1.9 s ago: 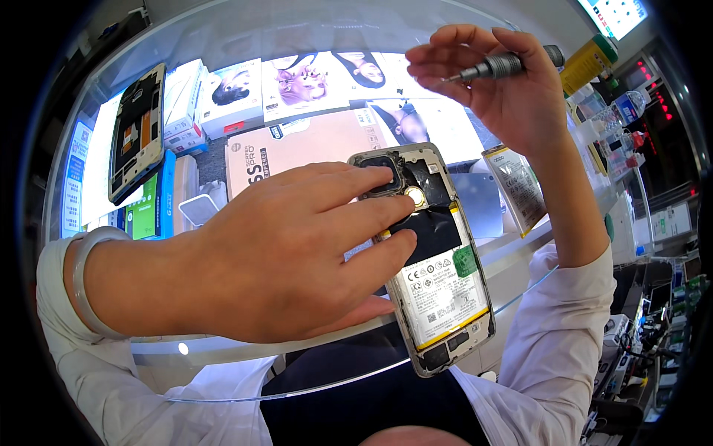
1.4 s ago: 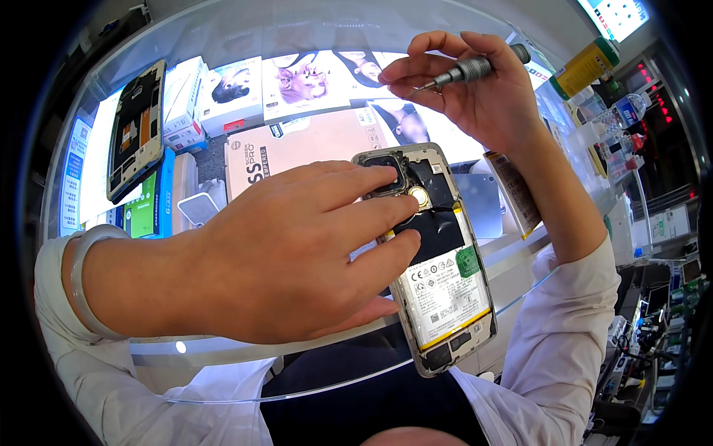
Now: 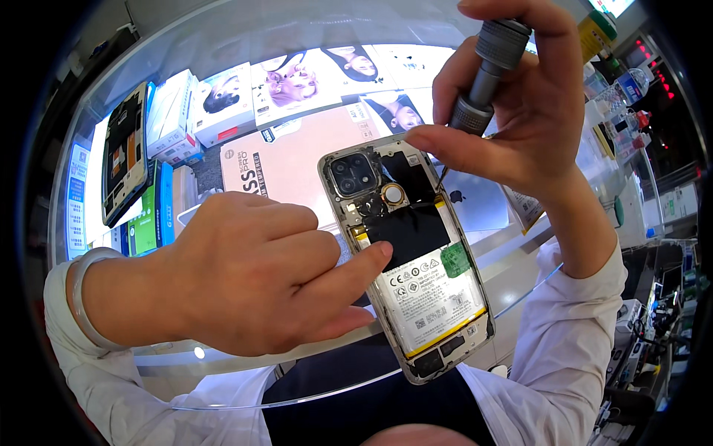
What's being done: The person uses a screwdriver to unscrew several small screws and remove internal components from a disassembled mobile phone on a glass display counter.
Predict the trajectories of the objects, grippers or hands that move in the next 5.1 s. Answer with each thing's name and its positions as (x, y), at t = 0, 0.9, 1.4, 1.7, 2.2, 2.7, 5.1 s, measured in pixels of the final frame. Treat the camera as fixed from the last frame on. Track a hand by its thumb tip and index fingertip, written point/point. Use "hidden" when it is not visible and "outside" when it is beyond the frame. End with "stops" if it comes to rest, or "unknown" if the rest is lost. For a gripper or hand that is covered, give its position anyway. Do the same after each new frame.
gray precision screwdriver: (480, 95) (500, 120) (499, 122) (494, 121) (493, 115) (489, 111) (481, 118)
opened phone with exposed white battery: (411, 254) (414, 257) (413, 256) (412, 256) (416, 258) (417, 258) (426, 260)
right hand: (421, 151)/(485, 10) (487, 157)/(494, 43) (493, 162)/(525, 44) (493, 161)/(495, 48) (492, 153)/(478, 37) (478, 159)/(452, 39) (462, 186)/(423, 28)

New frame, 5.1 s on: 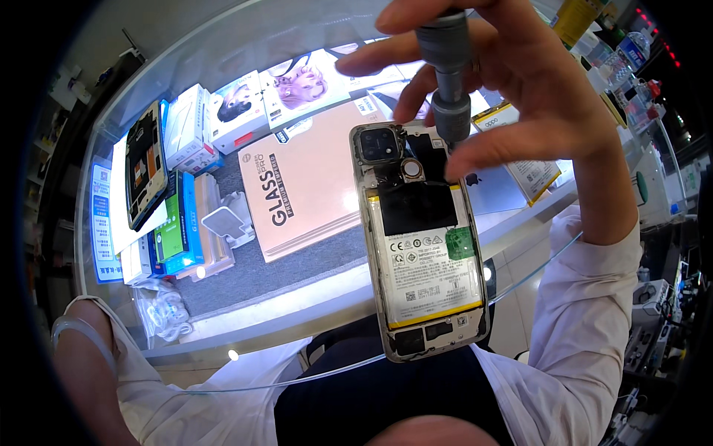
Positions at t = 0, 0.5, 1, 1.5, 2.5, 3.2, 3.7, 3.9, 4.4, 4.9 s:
gray precision screwdriver: (449, 89) (454, 97) (472, 78) (485, 85) (423, 14) (425, 9) (443, 21) (466, 61) (463, 72) (459, 97)
right hand: (447, 160)/(372, 19) (463, 143)/(378, 26) (471, 124)/(435, 40) (483, 142)/(464, 66) (401, 28)/outside (403, 15)/outside (425, 28)/outside (432, 107)/(439, 5) (433, 134)/(443, 30) (438, 158)/(425, 64)

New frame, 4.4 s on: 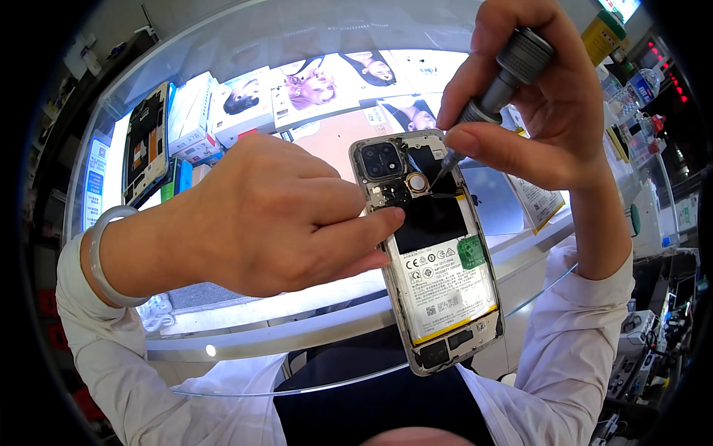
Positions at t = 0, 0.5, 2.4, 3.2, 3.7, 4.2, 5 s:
gray precision screwdriver: (494, 98) (489, 122) (492, 111) (473, 25) (467, 25) (453, 43) (445, 42)
left hand: (359, 259)/(396, 218) (358, 258)/(395, 216) (360, 256)/(393, 217) (372, 91)/(385, 66) (364, 81)/(369, 69) (343, 78)/(352, 70) (345, 91)/(373, 85)
right hand: (455, 155)/(481, 54) (457, 180)/(465, 85) (475, 165)/(460, 51) (452, 36)/outside (442, 28)/outside (425, 57)/(453, 8) (421, 55)/(446, 11)

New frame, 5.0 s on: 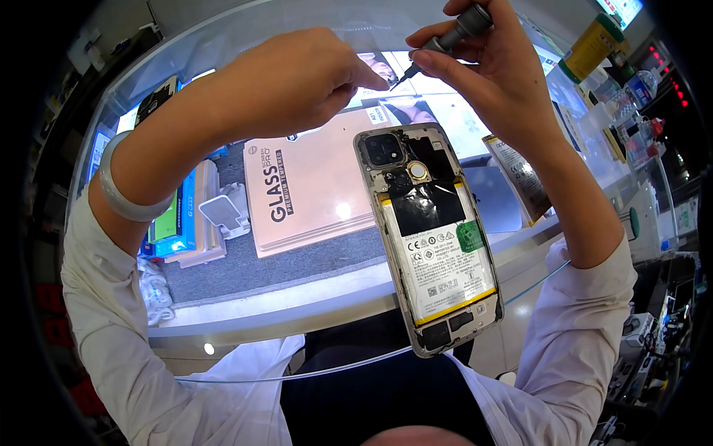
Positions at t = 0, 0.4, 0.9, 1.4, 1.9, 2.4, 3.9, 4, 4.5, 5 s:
gray precision screwdriver: (446, 42) (471, 32) (484, 92) (483, 99) (479, 107) (480, 109) (477, 101) (482, 105) (478, 99) (492, 74)
left hand: (350, 88)/(377, 83) (353, 86)/(380, 77) (367, 169)/(392, 153) (371, 209)/(395, 182) (375, 219)/(390, 188) (374, 220)/(388, 190) (375, 222)/(387, 192) (376, 221)/(388, 192) (375, 222)/(386, 192) (385, 185)/(396, 162)
right hand: (423, 55)/(447, 14) (447, 40)/(477, 0) (447, 131)/(474, 44) (452, 149)/(474, 54) (448, 162)/(474, 61) (466, 160)/(474, 62) (470, 154)/(472, 44) (465, 152)/(467, 49) (454, 157)/(463, 37) (457, 132)/(487, 9)

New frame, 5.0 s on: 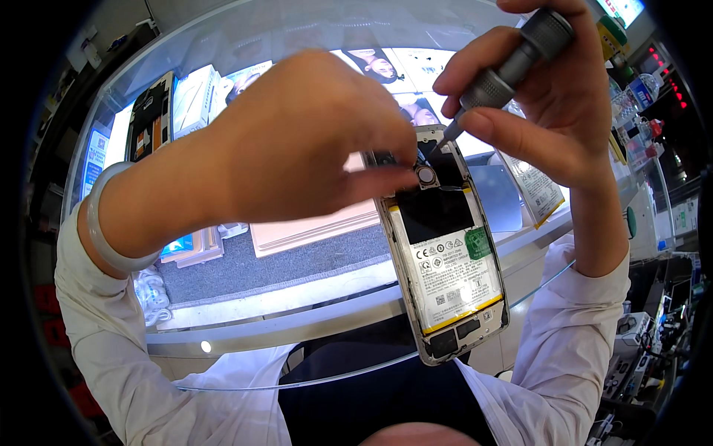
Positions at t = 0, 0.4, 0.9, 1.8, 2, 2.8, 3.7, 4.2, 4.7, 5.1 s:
gray precision screwdriver: (507, 76) (509, 31) (473, 41) (472, 53) (473, 50) (475, 111) (461, 113) (469, 113) (468, 110) (473, 123)
left hand: (392, 186)/(403, 163) (384, 87)/(385, 78) (364, 71)/(374, 62) (346, 77)/(390, 78) (337, 76)/(388, 74) (325, 193)/(378, 189) (314, 192)/(368, 191) (319, 194)/(365, 188) (320, 197)/(360, 195) (316, 197)/(363, 195)
right hand: (468, 134)/(503, 10) (474, 49)/outside (443, 56)/outside (441, 74)/(470, 6) (443, 72)/(473, 1) (437, 168)/(483, 34) (441, 164)/(433, 39) (468, 142)/(447, 31) (458, 159)/(444, 31) (454, 166)/(453, 35)

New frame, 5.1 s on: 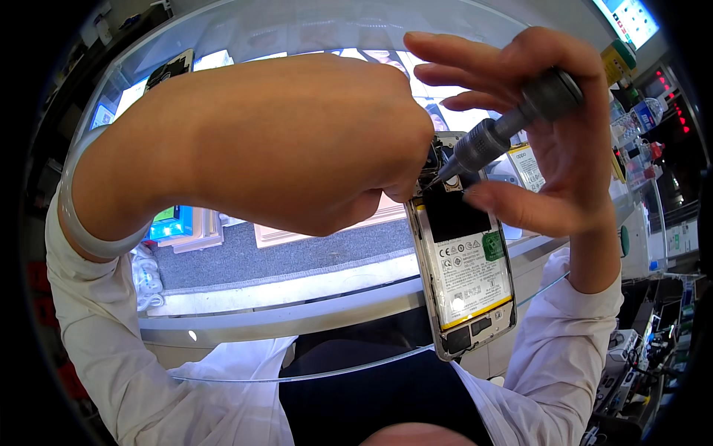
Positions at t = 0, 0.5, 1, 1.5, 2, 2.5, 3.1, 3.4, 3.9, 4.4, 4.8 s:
gray precision screwdriver: (504, 129) (503, 127) (502, 127) (503, 123) (507, 127) (507, 140) (545, 103) (546, 81) (543, 51) (537, 56) (505, 99)
left hand: (339, 186)/(385, 189) (342, 187)/(389, 190) (342, 189)/(389, 190) (346, 188)/(393, 190) (352, 186)/(399, 191) (352, 186)/(402, 192) (363, 174)/(392, 177) (422, 134)/(416, 119) (388, 81)/(392, 74) (362, 84)/(390, 81) (344, 121)/(366, 113)
right hand: (478, 167)/(501, 51) (486, 163)/(507, 51) (487, 160)/(511, 49) (462, 173)/(507, 47) (469, 174)/(505, 39) (472, 165)/(525, 43) (507, 132)/(573, 20) (499, 96)/(576, 21) (505, 52)/(569, 2) (497, 67)/(557, 6) (466, 125)/(516, 14)

